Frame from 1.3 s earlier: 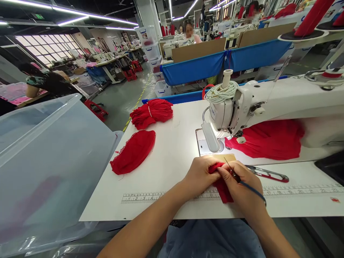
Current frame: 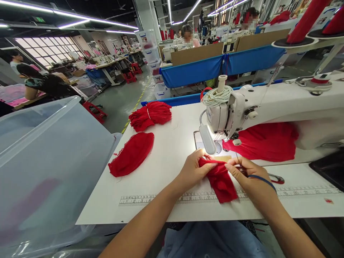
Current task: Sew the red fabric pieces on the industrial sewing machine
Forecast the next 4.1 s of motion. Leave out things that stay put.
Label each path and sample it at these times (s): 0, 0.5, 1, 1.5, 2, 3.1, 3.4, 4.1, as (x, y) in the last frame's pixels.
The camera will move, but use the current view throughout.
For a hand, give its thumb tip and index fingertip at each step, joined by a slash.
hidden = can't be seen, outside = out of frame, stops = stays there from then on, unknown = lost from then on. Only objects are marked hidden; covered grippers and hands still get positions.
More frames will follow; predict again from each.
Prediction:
small red fabric piece: (220, 180) (221, 180) (224, 183) (219, 181) (223, 182) (218, 185) (225, 184) (234, 185)
wooden-handled awl: (242, 170) (242, 171) (243, 172) (232, 179) (245, 177) (234, 192) (243, 183) (257, 184)
left hand: (217, 163)/(209, 165) (217, 160)/(206, 165) (223, 167)/(219, 171) (221, 166)/(214, 176) (219, 166)/(213, 176) (213, 171)/(222, 172) (232, 186)/(221, 161) (224, 178)/(224, 174)
right hand: (224, 164)/(228, 171) (230, 169)/(232, 177) (231, 168)/(231, 171) (224, 169)/(219, 166) (229, 166)/(226, 168) (229, 173)/(232, 184) (241, 163)/(242, 168) (240, 169)/(238, 171)

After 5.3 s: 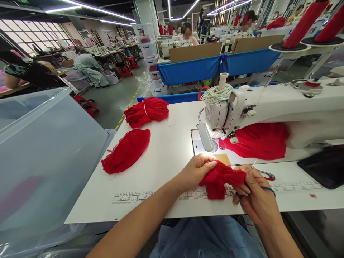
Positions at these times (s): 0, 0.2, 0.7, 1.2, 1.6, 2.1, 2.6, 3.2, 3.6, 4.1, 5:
small red fabric piece: (220, 178) (216, 180) (221, 180) (219, 179) (215, 179) (211, 180) (209, 178) (207, 177) (209, 177) (203, 175) (203, 174)
wooden-handled awl: (244, 183) (238, 184) (237, 185) (236, 188) (235, 187) (231, 188) (233, 184) (235, 179) (234, 175) (229, 177) (226, 179)
left hand: (223, 163)/(218, 169) (221, 161)/(217, 166) (219, 176)/(219, 171) (223, 173)/(223, 170) (217, 159)/(213, 171) (216, 156)/(208, 170) (221, 160)/(213, 169) (211, 152)/(202, 162) (213, 153)/(203, 164) (206, 147)/(198, 157) (205, 146)/(196, 154)
right hand: (246, 168)/(239, 174) (236, 174)/(230, 171) (235, 170)/(233, 177) (233, 169)/(229, 172) (229, 169)/(228, 174) (221, 176)/(222, 191) (224, 167)/(222, 176) (218, 170)/(217, 176) (223, 163)/(225, 179) (213, 168)/(212, 173) (212, 171)/(216, 182)

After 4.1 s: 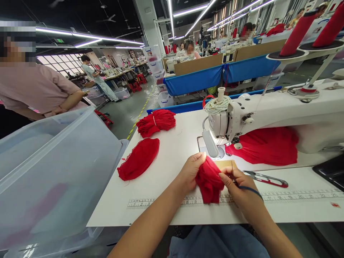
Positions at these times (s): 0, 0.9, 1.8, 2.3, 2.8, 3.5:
small red fabric piece: (210, 180) (209, 179) (217, 183) (221, 190) (218, 185) (220, 187)
wooden-handled awl: (235, 182) (232, 184) (259, 184) (272, 203) hidden hidden
red and black thread snips: (267, 179) (267, 179) (267, 179) (267, 179) (263, 181) (243, 178)
left hand: (211, 153)/(205, 163) (209, 152)/(202, 160) (222, 168)/(227, 167) (232, 182)/(240, 187) (213, 180)/(215, 185) (214, 173)/(213, 181)
right hand: (219, 173)/(219, 179) (218, 175)/(223, 187) (241, 167)/(241, 176) (252, 187)/(245, 185) (266, 184)/(271, 187) (254, 185)/(241, 173)

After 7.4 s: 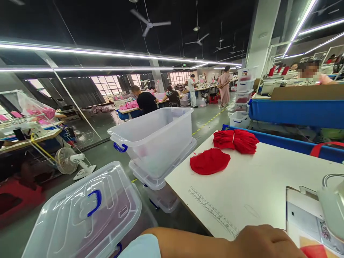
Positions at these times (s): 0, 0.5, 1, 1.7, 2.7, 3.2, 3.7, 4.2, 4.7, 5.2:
small red fabric piece: (314, 252) (314, 252) (314, 252) outside outside outside outside outside outside outside

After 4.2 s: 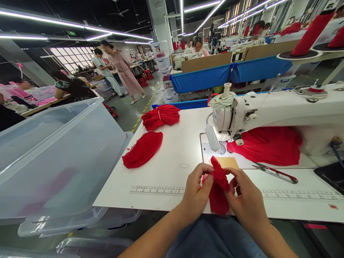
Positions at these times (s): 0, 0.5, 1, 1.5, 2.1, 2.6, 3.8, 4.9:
small red fabric piece: (218, 186) (211, 184) (217, 190) (232, 198) (218, 185) (219, 182) (230, 182) (224, 194)
left hand: (214, 172)/(214, 175) (206, 166)/(202, 163) (217, 171)/(211, 161) (220, 170)/(218, 174) (210, 169)/(222, 166) (222, 195)/(230, 179) (226, 191)/(227, 193) (218, 170)/(218, 179)
right hand: (226, 183)/(221, 171) (218, 185)/(223, 169) (223, 179)/(220, 174) (228, 175)/(224, 172) (222, 185)/(221, 177) (227, 177)/(220, 175) (234, 182)/(228, 170) (236, 174)/(230, 173)

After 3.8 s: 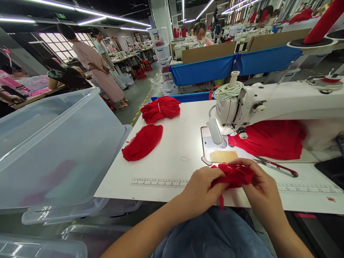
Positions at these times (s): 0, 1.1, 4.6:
small red fabric piece: (232, 176) (227, 187) (215, 196)
left hand: (229, 184)/(230, 187) (222, 164)/(221, 173) (221, 164)/(218, 174)
right hand: (237, 176)/(231, 164) (241, 168)/(233, 167) (225, 185)/(219, 186)

